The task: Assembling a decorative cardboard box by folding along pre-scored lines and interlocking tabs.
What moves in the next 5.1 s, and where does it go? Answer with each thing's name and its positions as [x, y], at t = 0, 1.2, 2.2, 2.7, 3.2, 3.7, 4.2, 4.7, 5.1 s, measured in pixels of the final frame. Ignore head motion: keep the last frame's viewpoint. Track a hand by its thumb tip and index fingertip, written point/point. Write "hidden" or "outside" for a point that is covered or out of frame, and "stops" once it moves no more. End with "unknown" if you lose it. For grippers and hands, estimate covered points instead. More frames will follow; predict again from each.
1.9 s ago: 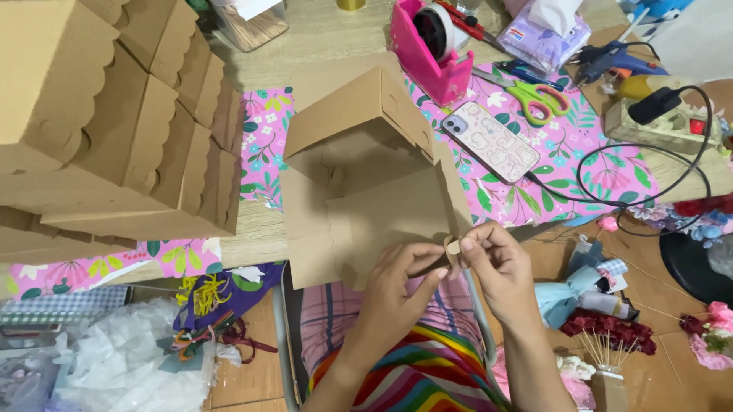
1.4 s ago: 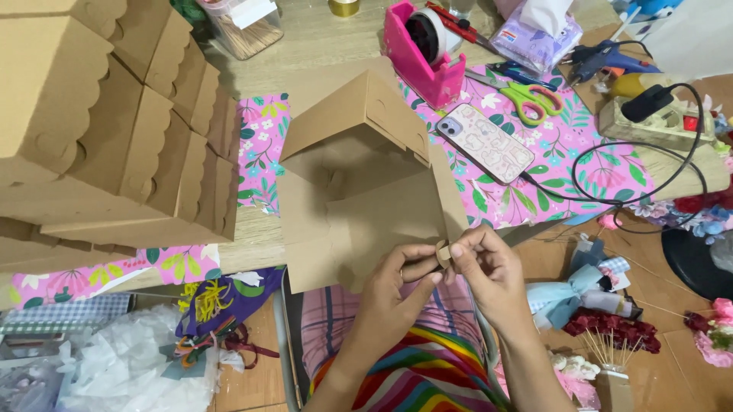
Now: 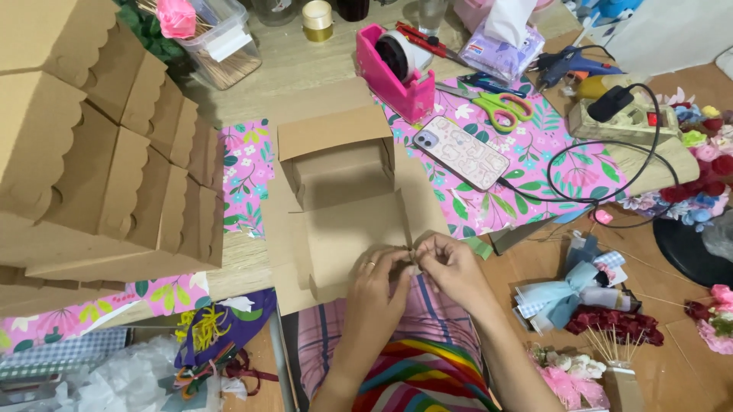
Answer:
brown scalloped cardboard box: [349, 200] [352, 205] [349, 203] [349, 203] [350, 202] [360, 191] [364, 193] [364, 187] [363, 178]
left hand: [408, 270]/[409, 254] [403, 258]/[404, 258] [394, 263]/[399, 268] [399, 262]/[399, 268] [402, 259]/[395, 254] [303, 269]/[325, 264] [349, 280]/[356, 267] [384, 268]/[383, 255] [367, 265]/[367, 261]
right hand: [418, 255]/[418, 262] [409, 267]/[413, 264] [418, 261]/[415, 265] [413, 259]/[414, 263] [407, 268]/[415, 270] [437, 234]/[435, 235] [403, 282]/[400, 268] [399, 264]/[400, 259] [404, 262]/[408, 262]

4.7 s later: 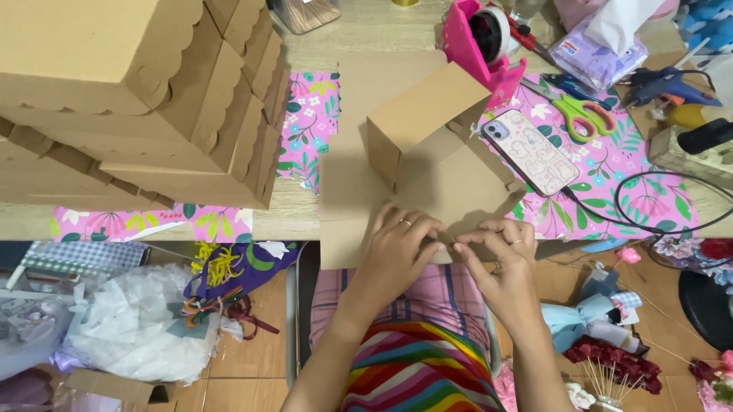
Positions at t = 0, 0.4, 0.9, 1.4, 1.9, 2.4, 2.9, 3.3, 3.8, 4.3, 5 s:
brown scalloped cardboard box: [440, 160] [442, 151] [448, 157] [451, 153] [450, 150] [448, 148] [438, 152] [446, 158] [451, 165] [447, 163] [454, 162]
left hand: [440, 247]/[442, 234] [428, 239]/[429, 236] [444, 251]/[443, 250] [444, 250]/[448, 245] [441, 247]/[448, 244] [440, 245]/[446, 243] [433, 244]/[438, 243] [435, 246]/[437, 248] [437, 245]/[432, 252] [438, 239]/[429, 256] [453, 247]/[445, 265]
right hand: [457, 247]/[459, 242] [459, 246]/[463, 247] [463, 252]/[465, 257] [462, 252]/[464, 252] [459, 248]/[459, 248] [456, 245]/[456, 235] [441, 256]/[441, 238] [449, 256]/[443, 244] [441, 261]/[434, 241] [441, 261]/[437, 245] [461, 258]/[453, 255]

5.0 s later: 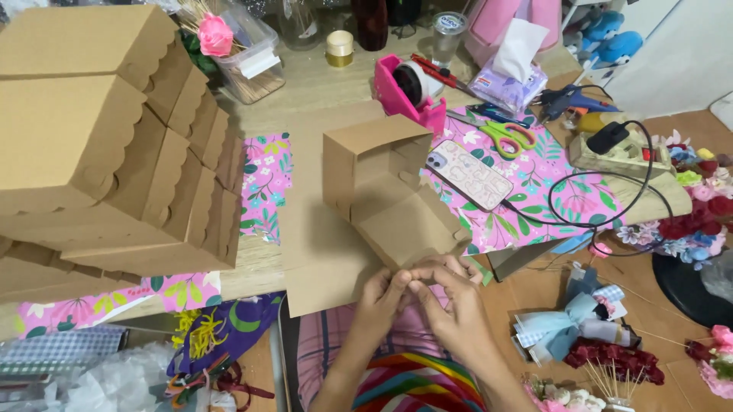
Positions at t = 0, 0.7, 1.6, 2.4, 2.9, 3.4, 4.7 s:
brown scalloped cardboard box: [392, 197] [397, 208] [398, 245] [404, 238] [408, 251] [402, 246] [399, 240]
left hand: [407, 273]/[406, 292] [398, 277]/[403, 247] [352, 321]/[345, 309] [369, 312]/[325, 223] [382, 314]/[341, 245] [374, 309]/[336, 239] [368, 307]/[344, 267]
right hand: [410, 282]/[404, 281] [424, 295]/[421, 283] [453, 292]/[440, 250] [450, 295]/[453, 254] [445, 291]/[453, 255] [445, 278]/[457, 254] [450, 275]/[466, 229]

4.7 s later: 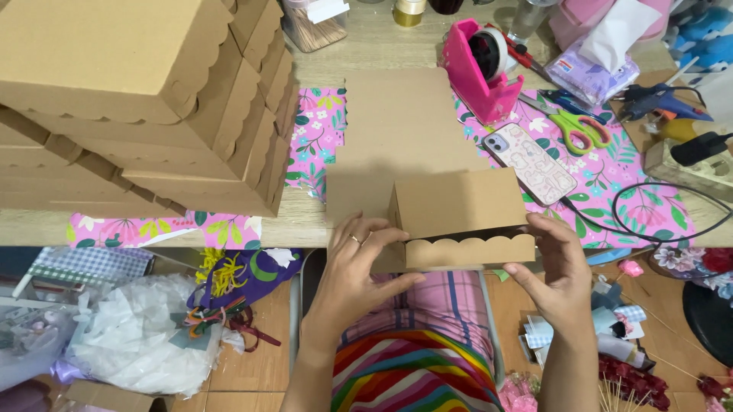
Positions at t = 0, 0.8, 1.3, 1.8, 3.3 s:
brown scalloped cardboard box: [463, 217] [462, 220] [461, 220] [462, 215] [456, 268]
left hand: [422, 279]/[406, 234] [422, 269]/[408, 240] [420, 267]/[404, 237] [416, 262]/[400, 220] [432, 303]/[408, 213]
right hand: [505, 263]/[533, 218] [505, 258]/[532, 226] [506, 258]/[534, 228] [505, 254]/[536, 225] [494, 314]/[523, 218]

